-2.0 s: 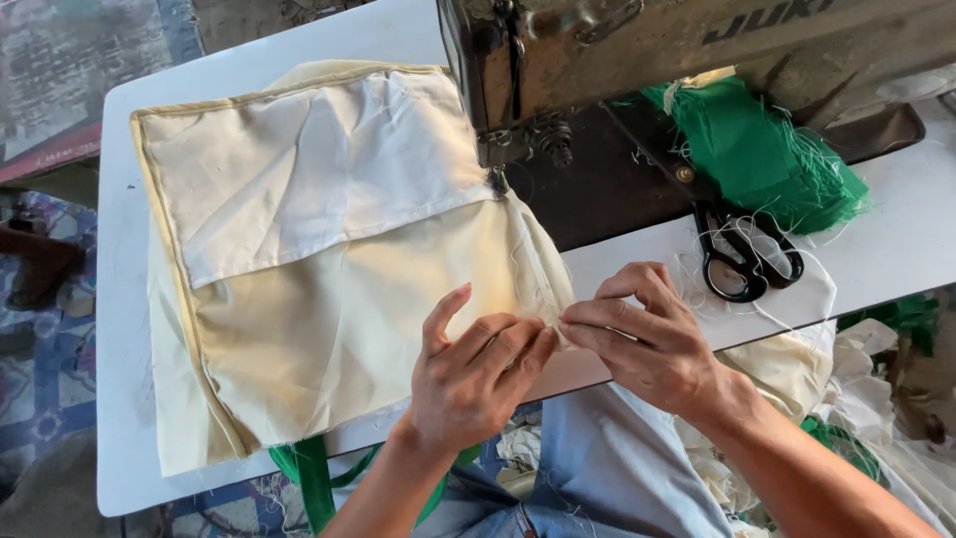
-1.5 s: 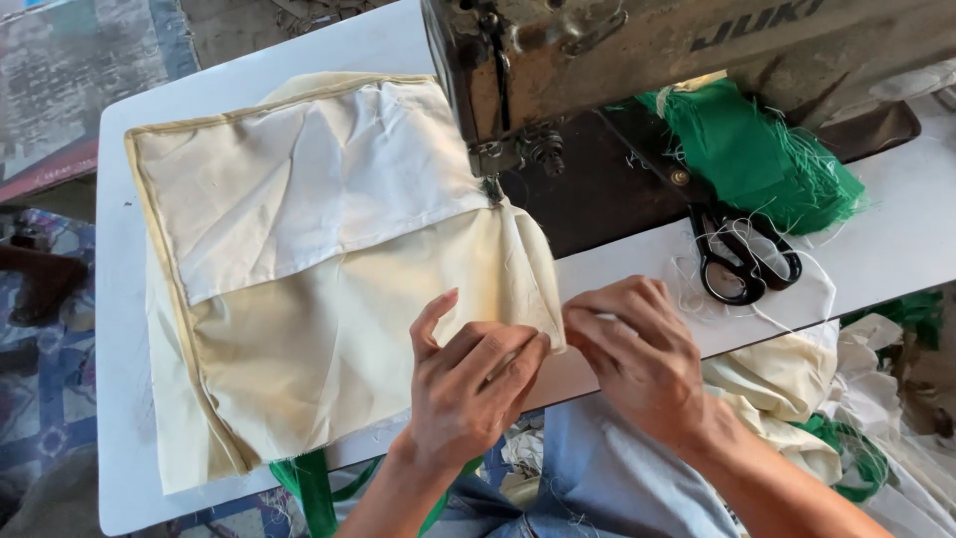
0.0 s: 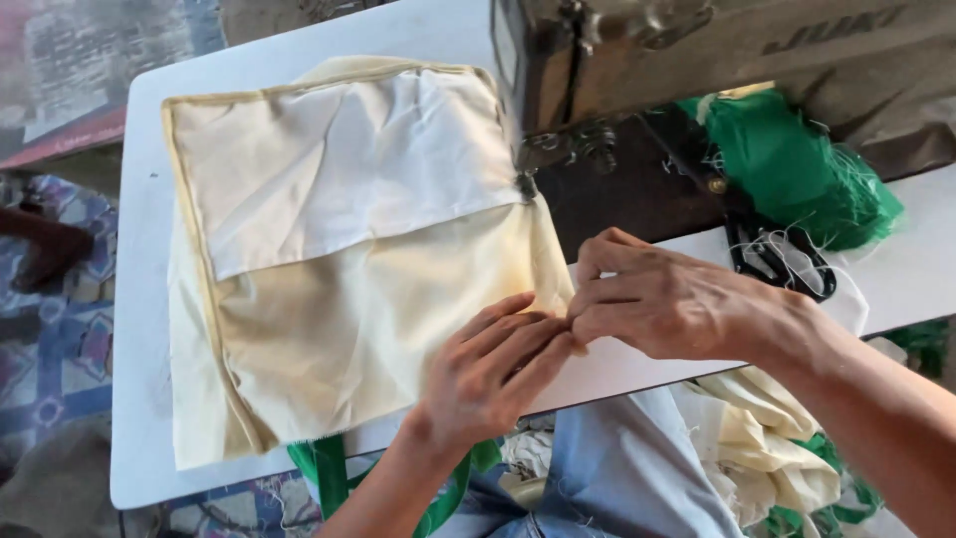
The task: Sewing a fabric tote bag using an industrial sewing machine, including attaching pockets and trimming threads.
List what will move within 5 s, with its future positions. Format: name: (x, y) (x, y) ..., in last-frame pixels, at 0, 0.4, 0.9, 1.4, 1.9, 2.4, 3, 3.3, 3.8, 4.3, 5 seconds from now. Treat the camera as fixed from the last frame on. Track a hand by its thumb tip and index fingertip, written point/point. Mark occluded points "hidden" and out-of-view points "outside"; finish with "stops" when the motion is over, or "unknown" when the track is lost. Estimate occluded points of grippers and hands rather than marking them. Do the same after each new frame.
cream tote bag with green handles: (363, 251) (374, 237) (387, 232) (363, 248) (366, 241) (376, 231) (368, 213) (367, 210) stops
left hand: (572, 347)/(574, 336) (577, 343)/(582, 328) (571, 330)/(579, 322) (544, 276)/(546, 260) (516, 208)/(516, 235) (531, 270)/(543, 222) (523, 240)/(531, 210) (512, 236)/(529, 207) (508, 199)/(506, 234) (540, 211)/(530, 235) (537, 302)/(547, 257)
right hand: (582, 320)/(582, 340) (566, 311)/(586, 302) (585, 320)/(583, 309) (581, 359)/(565, 356) (585, 358)/(566, 341) (588, 346)/(584, 366) (580, 313)/(581, 338) (597, 310)/(574, 328) (589, 293)/(568, 311) (595, 299)/(566, 311) (561, 309)/(561, 319)

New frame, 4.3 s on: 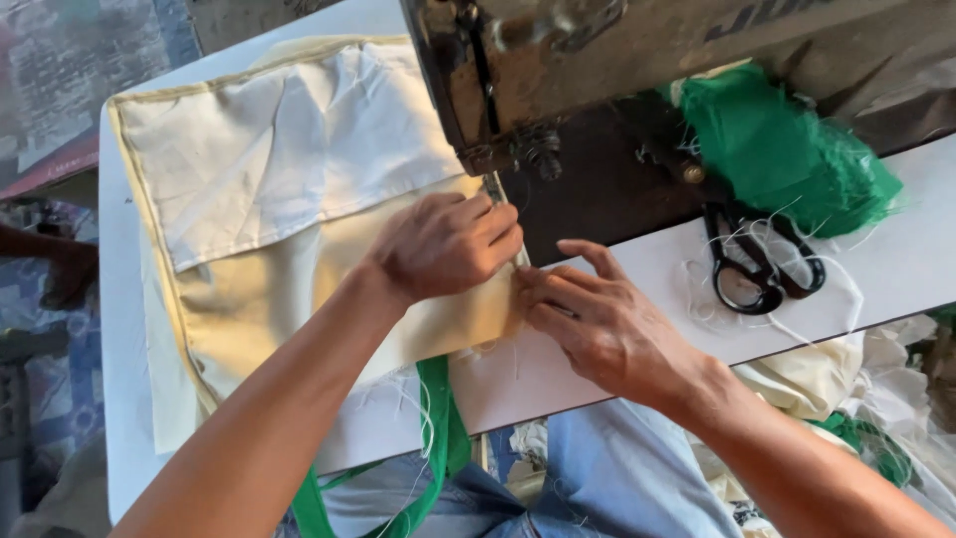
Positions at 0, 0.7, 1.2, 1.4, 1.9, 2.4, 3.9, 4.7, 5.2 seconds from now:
cream tote bag with green handles: (314, 227) (314, 224) (302, 207) (301, 193) (288, 174) (286, 177) (271, 159) (272, 145) (264, 125)
left hand: (502, 215)/(493, 241) (501, 312)/(511, 263) (485, 288)/(503, 235) (481, 271)/(502, 220) (479, 251)/(479, 226) (478, 285)/(496, 245) (471, 264)/(484, 223) (470, 252)/(481, 199) (469, 230)/(478, 187)
right hand: (560, 306)/(531, 320) (528, 317)/(530, 327) (517, 294)/(532, 307) (507, 274)/(522, 286) (490, 238)/(501, 248) (533, 290)/(502, 244) (503, 304)/(490, 232) (515, 310)/(519, 242) (868, 149)/outside

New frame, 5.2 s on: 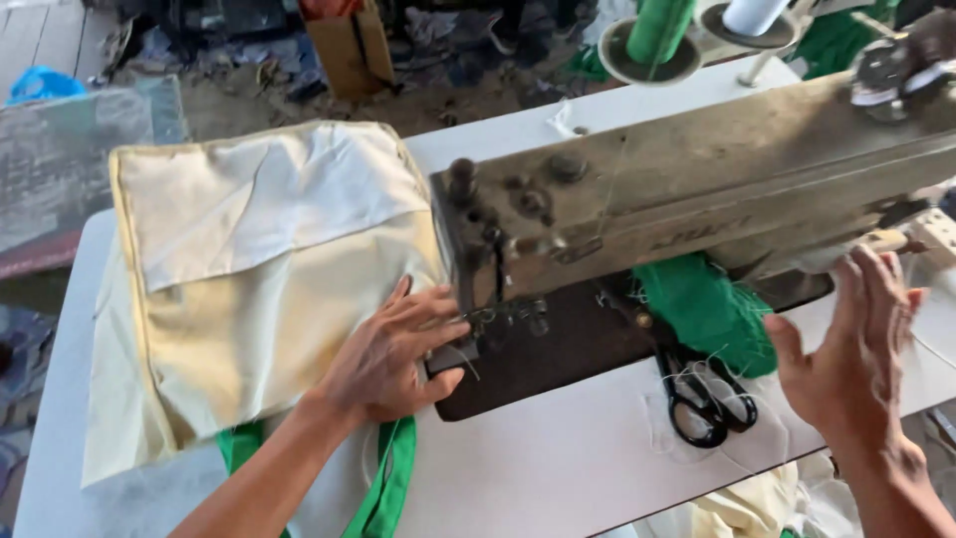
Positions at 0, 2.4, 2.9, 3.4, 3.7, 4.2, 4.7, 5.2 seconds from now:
cream tote bag with green handles: (281, 272) (273, 305) (263, 324) (124, 494) outside outside outside outside
left hand: (459, 369)/(468, 329) (477, 343)/(471, 302) (467, 343)/(462, 296) (374, 404)/(385, 386) outside outside outside (251, 488)/(227, 464)

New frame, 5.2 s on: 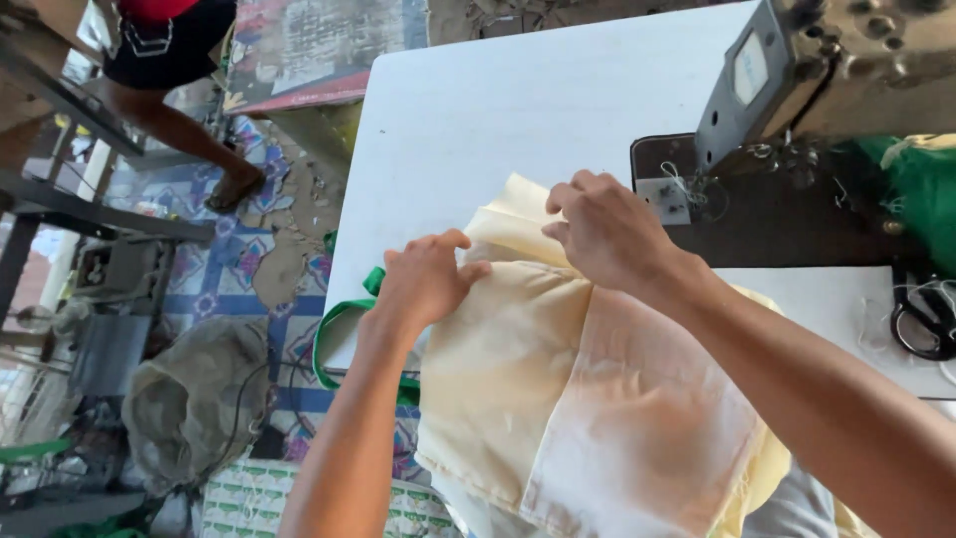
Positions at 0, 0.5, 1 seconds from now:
left hand: (486, 262)/(466, 246) (463, 305)/(444, 263) (461, 322)/(446, 278)
right hand: (561, 224)/(560, 214) (511, 295)/(518, 289) (491, 314)/(490, 308)

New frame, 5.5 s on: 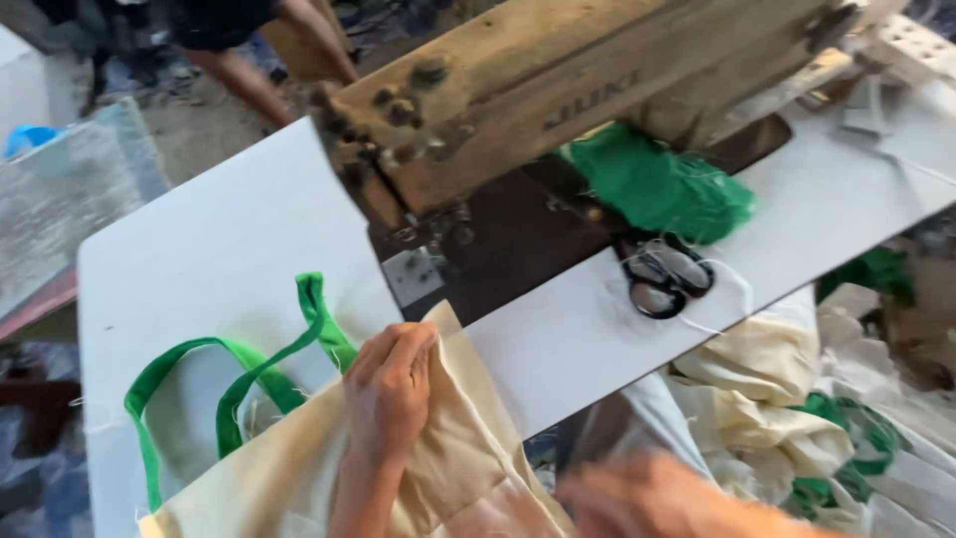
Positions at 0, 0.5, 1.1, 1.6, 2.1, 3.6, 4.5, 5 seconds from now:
cream tote bag with green handles: (373, 478) (463, 418) (352, 492) (345, 480) (343, 486) outside outside outside
left hand: (422, 332)/(432, 335) (454, 329)/(468, 325) (445, 344)/(457, 329) (436, 317)/(441, 323) (436, 321)/(443, 323) (403, 394)/(379, 386) (424, 373)/(420, 364) (424, 366)/(431, 362)
right hand: (573, 525)/(552, 498) (459, 273)/(449, 270) (499, 237)/(489, 222) (469, 286)/(459, 249) (474, 236)/(488, 245) (437, 352)/(440, 350) (442, 363)/(436, 337) (448, 371)/(446, 318)

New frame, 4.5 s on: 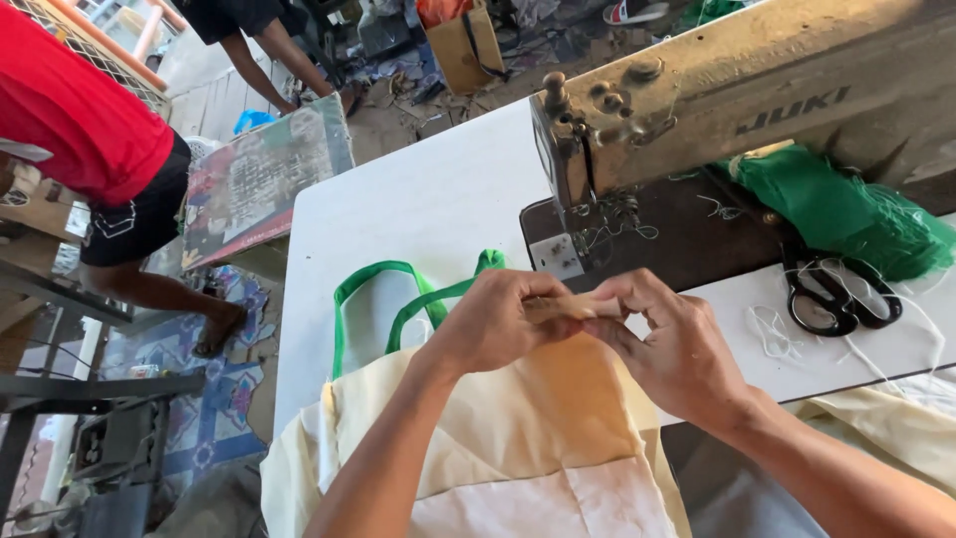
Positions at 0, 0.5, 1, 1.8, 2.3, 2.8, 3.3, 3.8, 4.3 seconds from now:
cream tote bag with green handles: (481, 456) (479, 451) (484, 454) (503, 431) (523, 410) (510, 397) (519, 384) (514, 373) (497, 409)
left hand: (578, 327)/(576, 320) (580, 322)/(585, 320) (571, 308)/(576, 301) (590, 296)/(590, 299) (595, 275)/(596, 275) (591, 274)/(592, 273) (554, 252)/(581, 266) (584, 258)/(578, 260) (563, 291)/(570, 264)
right hand: (593, 325)/(597, 297) (594, 335)/(606, 285) (626, 304)/(599, 305) (588, 315)/(581, 325) (609, 330)/(610, 321) (612, 339)/(609, 324) (628, 367)/(605, 322) (598, 333)/(599, 324) (612, 361)/(601, 342)

